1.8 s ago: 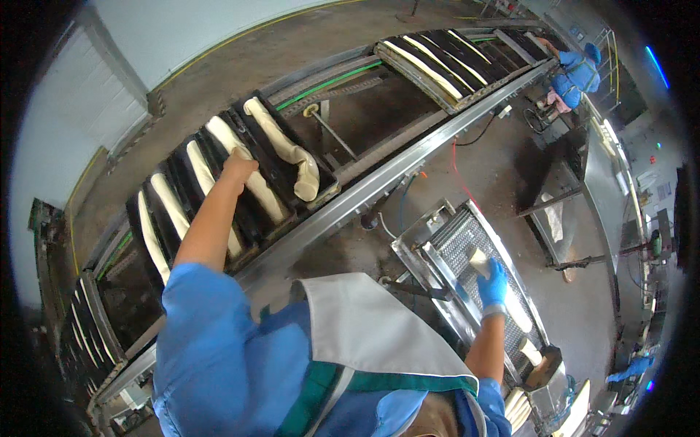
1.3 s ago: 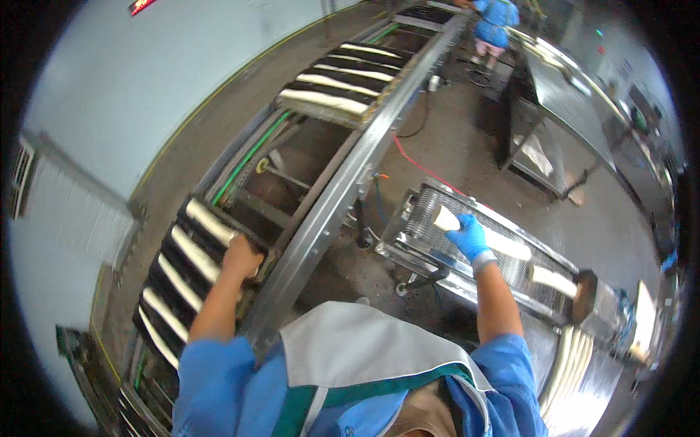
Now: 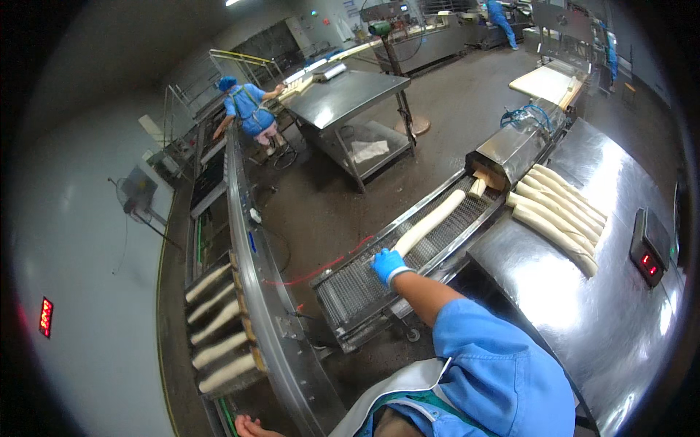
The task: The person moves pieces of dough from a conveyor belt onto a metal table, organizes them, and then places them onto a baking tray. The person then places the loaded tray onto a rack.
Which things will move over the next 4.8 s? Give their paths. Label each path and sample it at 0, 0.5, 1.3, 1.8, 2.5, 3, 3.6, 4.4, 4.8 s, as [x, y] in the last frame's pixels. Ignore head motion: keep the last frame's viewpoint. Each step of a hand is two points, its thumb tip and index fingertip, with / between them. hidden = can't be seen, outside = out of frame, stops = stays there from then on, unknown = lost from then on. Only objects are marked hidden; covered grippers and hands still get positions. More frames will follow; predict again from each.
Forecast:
long pale dough log: [556, 238] [556, 238] [556, 238] [556, 238] [556, 238] [556, 238] [556, 238] [544, 226] [544, 225]
long pale dough log: [427, 224] [468, 252] [590, 303] [604, 242] [614, 322] [563, 299] [542, 236] [533, 233] [533, 232]
long pale dough log: [478, 188] [478, 188] [478, 188] [478, 188] [478, 188] [478, 188] [390, 259] [317, 262] [201, 308]
left hand: [246, 422]/[240, 417] [263, 350]/[262, 343] [326, 292]/[323, 289] [345, 282]/[343, 279] [348, 294]/[352, 293] [338, 307]/[340, 305] [347, 300]/[337, 286] [287, 249]/[295, 246] [202, 295]/[198, 300]
right hand: [379, 268]/[377, 265] [515, 250]/[514, 251] [608, 305]/[619, 320] [592, 271]/[599, 255] [592, 362]/[612, 353] [550, 308]/[556, 294] [549, 239]/[565, 227] [555, 272]/[567, 254] [552, 271]/[566, 254]

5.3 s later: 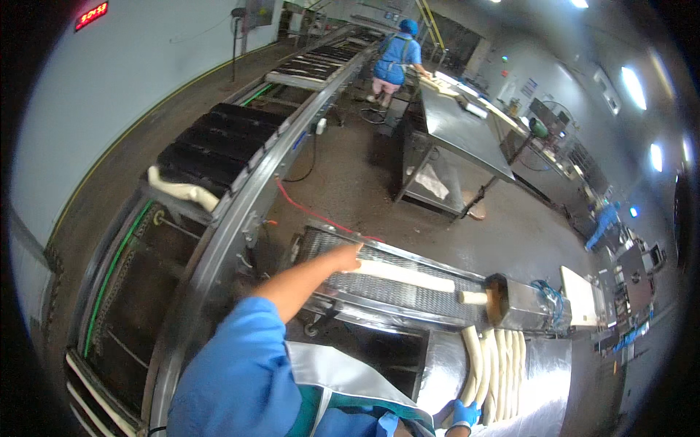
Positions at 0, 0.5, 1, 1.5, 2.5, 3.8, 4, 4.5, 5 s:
long pale dough log: [485, 371] [483, 369] [482, 364] [271, 201] [130, 223] [130, 223] [130, 223] hidden hidden
long pale dough log: [474, 369] [471, 363] [473, 360] [249, 201] [114, 251] [114, 251] hidden hidden hidden
long pale dough log: [183, 191] [183, 191] [183, 191] [183, 191] [113, 329] [60, 273] hidden hidden hidden
long pale dough log: [399, 275] [405, 264] [113, 218] [97, 259] [93, 269] [93, 269] hidden hidden hidden
long pale dough log: [474, 297] [474, 297] [474, 297] [474, 297] [385, 230] [167, 173] [167, 173] hidden hidden
long pale dough log: hidden hidden hidden hidden [460, 296] [480, 223] [484, 208] [507, 305] [546, 300]
left hand: [359, 265]/[360, 244] [377, 246]/[380, 245] [174, 153]/[170, 155] [155, 239]/[145, 238] [98, 290]/[89, 289] [207, 157]/[208, 158] [215, 158]/[215, 159] [330, 140]/[330, 144] [404, 148]/[402, 151]
right hand: [457, 404]/[476, 402] [455, 403]/[471, 400] [479, 368]/[481, 363] [333, 190]/[323, 157] [380, 227]/[383, 218] [432, 228]/[430, 221] [429, 229]/[429, 216] [493, 372]/[498, 367] [504, 307]/[512, 294]

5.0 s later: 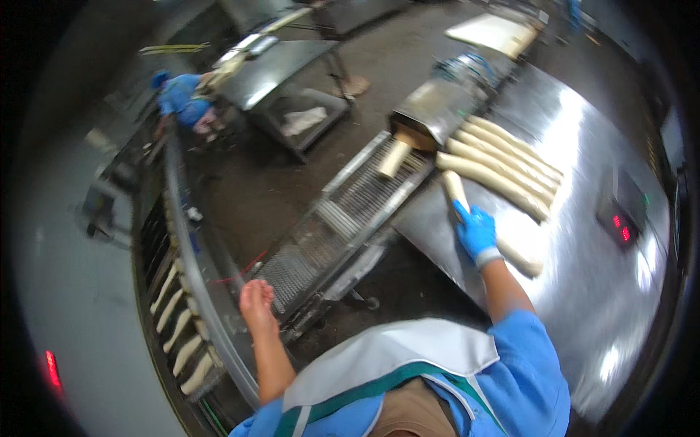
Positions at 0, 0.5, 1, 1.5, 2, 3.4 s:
long pale dough log: [485, 232] [477, 175] [458, 161] [465, 150] [465, 150] [102, 263]
long pale dough log: [395, 157] [395, 157] [395, 157] [362, 157] [437, 203] [102, 268]
long pale dough log: [495, 182] [492, 171] [473, 168] [473, 160] [473, 160] [108, 255]
long pale dough log: [503, 169] [502, 159] [482, 152] [478, 144] [478, 144] [107, 251]
long pale dough log: [509, 160] [509, 160] [509, 160] [494, 157] [482, 168] [146, 202]
left hand: [254, 284]/[257, 282] [254, 329]/[256, 328] [334, 243]/[334, 242] [333, 205]/[322, 190] [449, 239]/[455, 238] [129, 254]/[128, 246]
right hand: [463, 222]/[458, 204] [467, 179]/[480, 147] [453, 184]/[469, 163] [511, 183]/[518, 171] [501, 203]/[501, 190] [124, 186]/[123, 192]

